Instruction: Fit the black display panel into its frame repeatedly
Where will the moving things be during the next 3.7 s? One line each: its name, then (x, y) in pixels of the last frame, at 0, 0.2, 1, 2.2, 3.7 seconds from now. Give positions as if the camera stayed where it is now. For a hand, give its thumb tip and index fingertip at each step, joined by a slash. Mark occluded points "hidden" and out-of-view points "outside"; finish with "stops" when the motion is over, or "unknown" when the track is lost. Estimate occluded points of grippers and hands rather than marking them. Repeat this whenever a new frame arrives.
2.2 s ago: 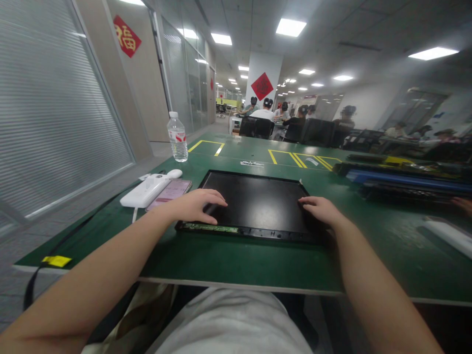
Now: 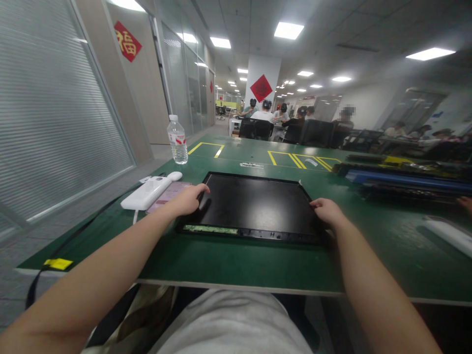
left hand: (193, 201)/(208, 193) (193, 201)/(209, 192) (194, 199)/(206, 192) (203, 190)/(201, 179) (211, 198)/(208, 193)

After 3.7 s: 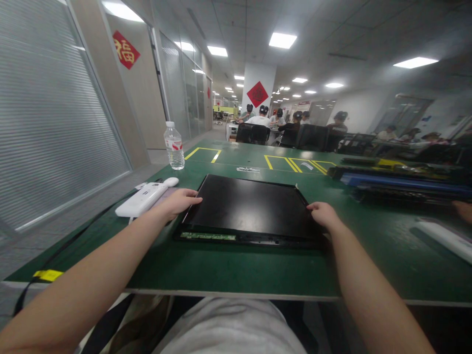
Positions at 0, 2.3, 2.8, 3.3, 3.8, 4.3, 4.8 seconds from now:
black display panel: (250, 206) (299, 182) (328, 192) (333, 193) (328, 193) stops
left hand: (208, 203)/(205, 198) (194, 179)/(198, 182) (207, 193)/(206, 192) (211, 208)/(211, 204) (213, 213)/(214, 207) stops
right hand: (314, 215)/(305, 210) (343, 192)/(345, 190) (358, 198)/(366, 198) (354, 202)/(359, 200) (348, 206)/(354, 203) (347, 207)/(353, 203) (343, 198)/(346, 195)

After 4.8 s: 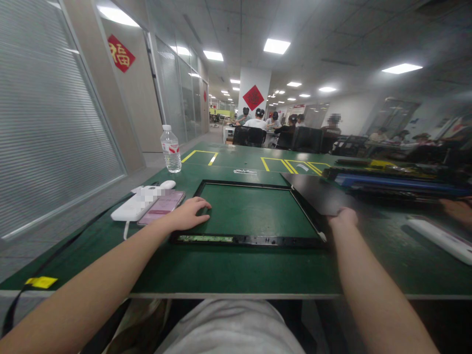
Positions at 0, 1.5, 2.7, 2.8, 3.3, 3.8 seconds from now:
black display panel: (320, 195) (325, 182) (233, 189) (233, 189) (239, 195) (241, 199)
left hand: (213, 218)/(212, 212) (211, 205)/(210, 198) unknown
right hand: (337, 198)/(340, 195) (339, 192)/(341, 184) (301, 200)/(296, 198) (302, 201)/(297, 198) (306, 202)/(307, 196) (307, 204)/(309, 199)

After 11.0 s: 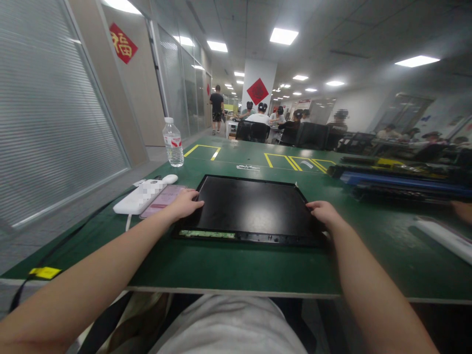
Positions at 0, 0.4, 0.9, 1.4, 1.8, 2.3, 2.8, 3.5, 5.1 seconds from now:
left hand: (204, 202)/(203, 200) (204, 202)/(202, 197) (211, 216)/(209, 200) (209, 229)/(220, 207) (208, 230)/(220, 210) (210, 230)/(224, 215) stops

